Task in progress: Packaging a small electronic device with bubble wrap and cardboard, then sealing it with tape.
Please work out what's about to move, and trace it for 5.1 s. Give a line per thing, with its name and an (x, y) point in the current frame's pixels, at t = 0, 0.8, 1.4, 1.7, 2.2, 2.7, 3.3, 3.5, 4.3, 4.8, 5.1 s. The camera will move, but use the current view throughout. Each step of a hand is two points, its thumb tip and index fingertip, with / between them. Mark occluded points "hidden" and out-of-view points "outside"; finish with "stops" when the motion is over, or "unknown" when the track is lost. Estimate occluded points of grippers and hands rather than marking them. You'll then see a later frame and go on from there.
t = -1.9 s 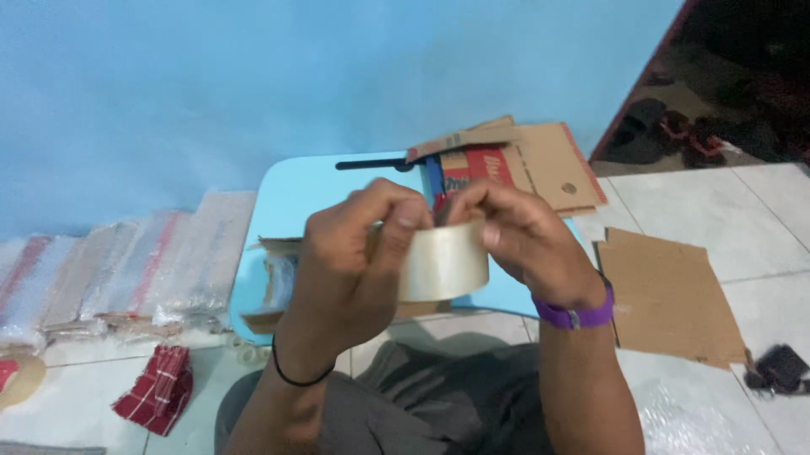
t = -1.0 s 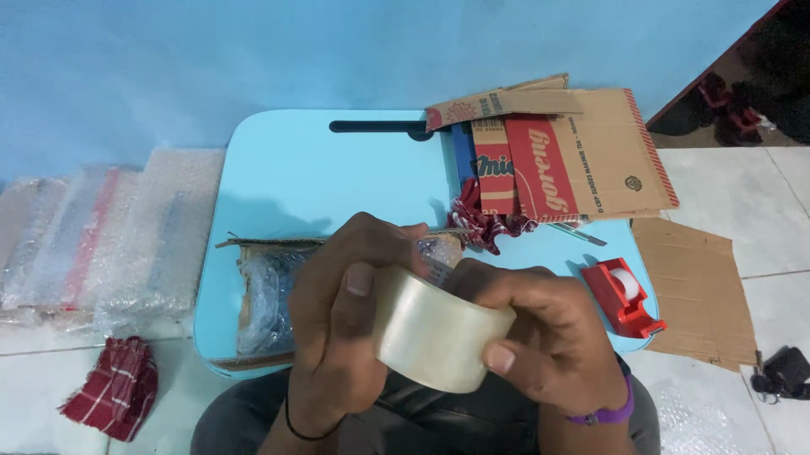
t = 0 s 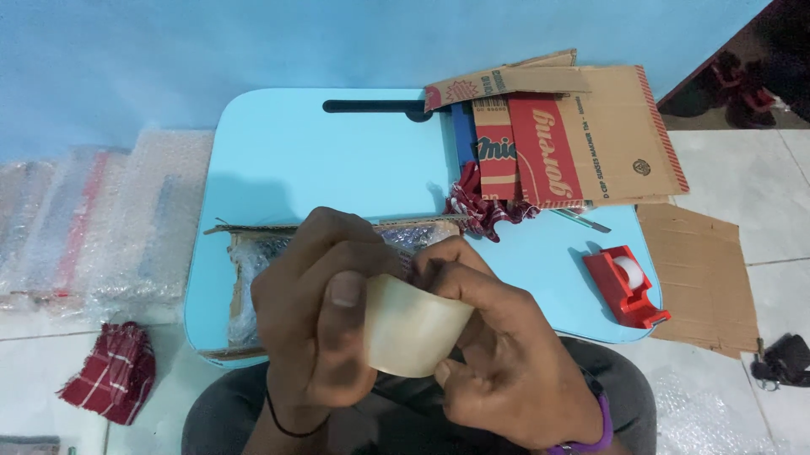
clear packing tape roll: (415, 324) (403, 318) (415, 324) (413, 324) (406, 324) (401, 332) (444, 310) (488, 297) (465, 235) (480, 240) (478, 240)
left hand: (343, 274)/(397, 267) (331, 235)/(388, 270) (356, 261)/(403, 283) (357, 255)/(402, 285) (351, 245)/(401, 282) (344, 245)/(391, 289) (418, 382)/(422, 318) (472, 382)/(454, 337) (465, 322)/(449, 285) (476, 319)/(465, 309) (466, 324)/(461, 305)
right hand: (455, 364)/(433, 335) (427, 370)/(406, 325) (441, 341)/(444, 353) (443, 342)/(435, 349) (445, 351)/(424, 349) (433, 356)/(408, 354) (507, 334)/(515, 258) (541, 286)/(557, 220) (504, 292)/(527, 225) (503, 303)/(468, 248) (493, 311)/(456, 260)

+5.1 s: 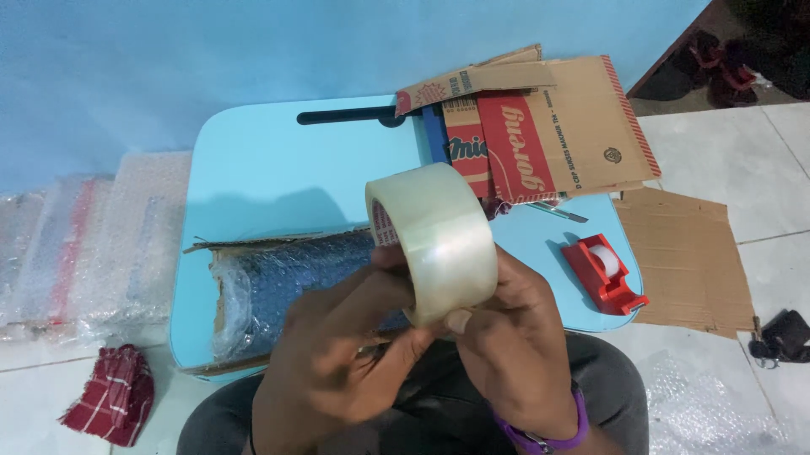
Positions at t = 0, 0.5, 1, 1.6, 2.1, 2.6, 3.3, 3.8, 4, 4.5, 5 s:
clear packing tape roll: (432, 243) (434, 244) (440, 247) (440, 247) (438, 246) (426, 302) (442, 255) (428, 257) (428, 256) (433, 254) (436, 255)
left hand: (429, 326)/(423, 308) (437, 333)/(428, 312) (438, 334)/(432, 312) (434, 334)/(435, 313) (428, 341)/(415, 295) (459, 383)/(401, 278) (464, 342)/(403, 234) (448, 344)/(386, 231) (446, 345)/(387, 233) (455, 347)/(399, 240) (457, 349)/(406, 244)
right hand: (443, 312)/(408, 265) (461, 312)/(426, 266) (462, 312)/(429, 272) (461, 323)/(426, 271) (459, 293)/(455, 219) (480, 292)/(446, 258) (492, 284)/(456, 258) (465, 309)/(436, 266) (470, 315)/(434, 264) (481, 320)/(459, 284) (472, 331)/(467, 285)

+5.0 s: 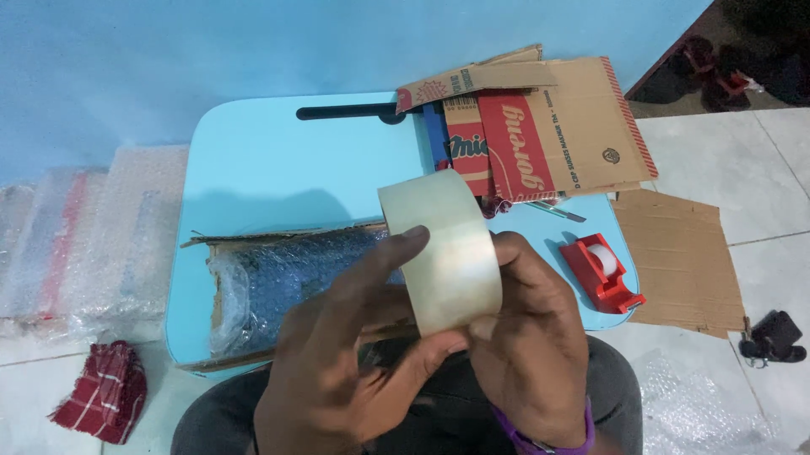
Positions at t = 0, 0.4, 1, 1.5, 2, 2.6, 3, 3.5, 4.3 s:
left hand: (461, 346)/(412, 240) (458, 338)/(419, 244) (448, 334)/(420, 251) (455, 340)/(406, 233) (457, 346)/(418, 238) (463, 350)/(414, 237) (459, 349)/(416, 240) (451, 351)/(407, 233) (463, 359)/(416, 241)
right hand: (476, 327)/(472, 282) (473, 314)/(478, 280) (472, 316)/(479, 274) (469, 312)/(454, 267) (472, 310)/(463, 274) (480, 315)/(474, 283) (477, 310)/(469, 281) (468, 323)/(453, 278) (483, 324)/(475, 290)

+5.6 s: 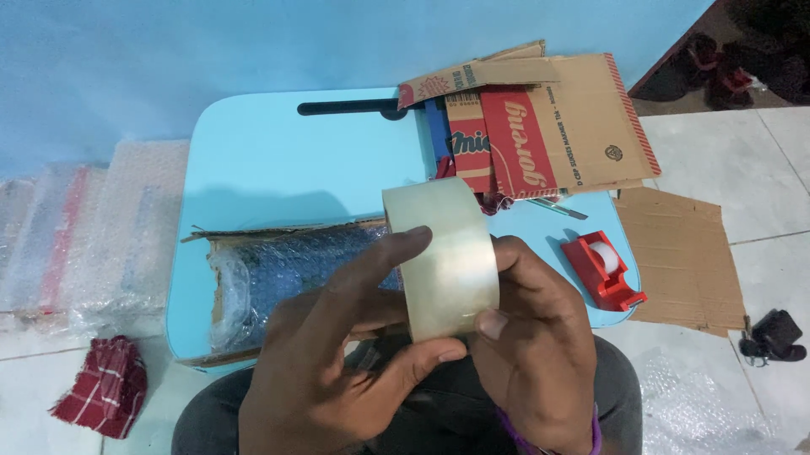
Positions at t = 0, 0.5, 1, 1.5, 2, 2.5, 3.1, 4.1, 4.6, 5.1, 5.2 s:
clear packing tape roll: (442, 258) (441, 254) (443, 245) (447, 243) (445, 241) (440, 240) (417, 223) (437, 219) (439, 218) (451, 217) (452, 219)
left hand: (458, 360)/(416, 234) (460, 356)/(419, 242) (458, 342)/(426, 248) (461, 335)/(443, 259) (460, 328)/(442, 257) (457, 334)/(427, 254) (430, 284)/(373, 195) (404, 239)/(398, 255) (411, 251)/(400, 257) (415, 263)/(416, 251) (418, 260)/(417, 258)
right hand: (486, 319)/(474, 293) (490, 318)/(469, 281) (492, 315)/(481, 282) (487, 323)/(473, 272) (495, 323)/(474, 274) (489, 318)/(469, 268) (451, 279)/(432, 218) (436, 281)/(420, 244) (439, 282)/(433, 244) (448, 283)/(431, 243) (445, 284)/(436, 240)

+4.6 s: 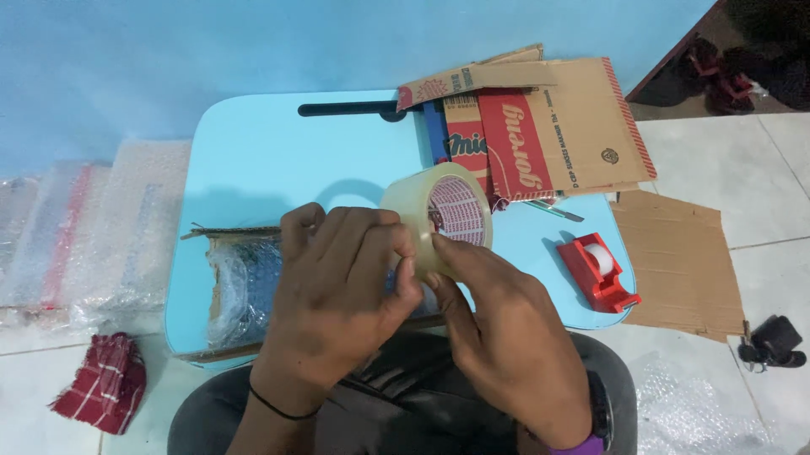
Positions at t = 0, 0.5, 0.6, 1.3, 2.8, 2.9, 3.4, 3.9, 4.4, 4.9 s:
clear packing tape roll: (437, 220) (448, 219) (449, 221) (468, 228) (447, 237) (445, 237) (456, 245) (459, 283) outside outside
left hand: (408, 252)/(398, 257) (412, 263)/(413, 252) (415, 261)/(414, 259) (433, 274)/(429, 233) (417, 274)/(422, 258) (413, 270)/(415, 261) (407, 267)/(409, 270) (417, 285)/(415, 290) (452, 454)/outside outside
right hand: (436, 283)/(431, 245) (445, 283)/(428, 245) (442, 284)/(434, 242) (465, 278)/(454, 235) (469, 270)/(453, 228) (465, 270)/(446, 227) (457, 272)/(442, 227) (461, 299)/(459, 247) (467, 443)/(447, 424) outside

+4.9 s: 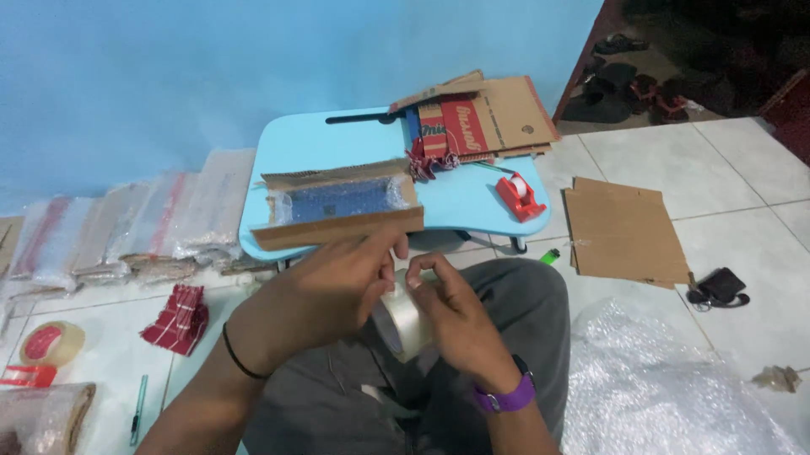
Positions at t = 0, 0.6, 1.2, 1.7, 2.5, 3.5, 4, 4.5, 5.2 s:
clear packing tape roll: (402, 316) (406, 347) (393, 230) (381, 198) (339, 176) (319, 177) (329, 185) (325, 180) (310, 167)
folded cardboard package with bubble-wrapped device: (338, 205) (338, 205) (334, 199) (337, 198) (334, 208) (306, 209) (320, 216) (331, 194) (331, 194)
left hand: (383, 286)/(402, 267) (401, 316)/(394, 285) (339, 223)/(333, 167) (343, 211)/(340, 183) (338, 211)/(309, 154) (310, 217)/(284, 188) (314, 227)/(297, 186) (320, 173)/(315, 163) (260, 164)/(270, 166)
right hand: (411, 279)/(410, 287) (408, 309)/(403, 312) (405, 205)/(398, 210) (394, 172)/(386, 179) (332, 157)/(328, 163) (307, 164)/(294, 159) (329, 166)/(317, 163) (331, 168)/(331, 163) (309, 184)/(310, 150)

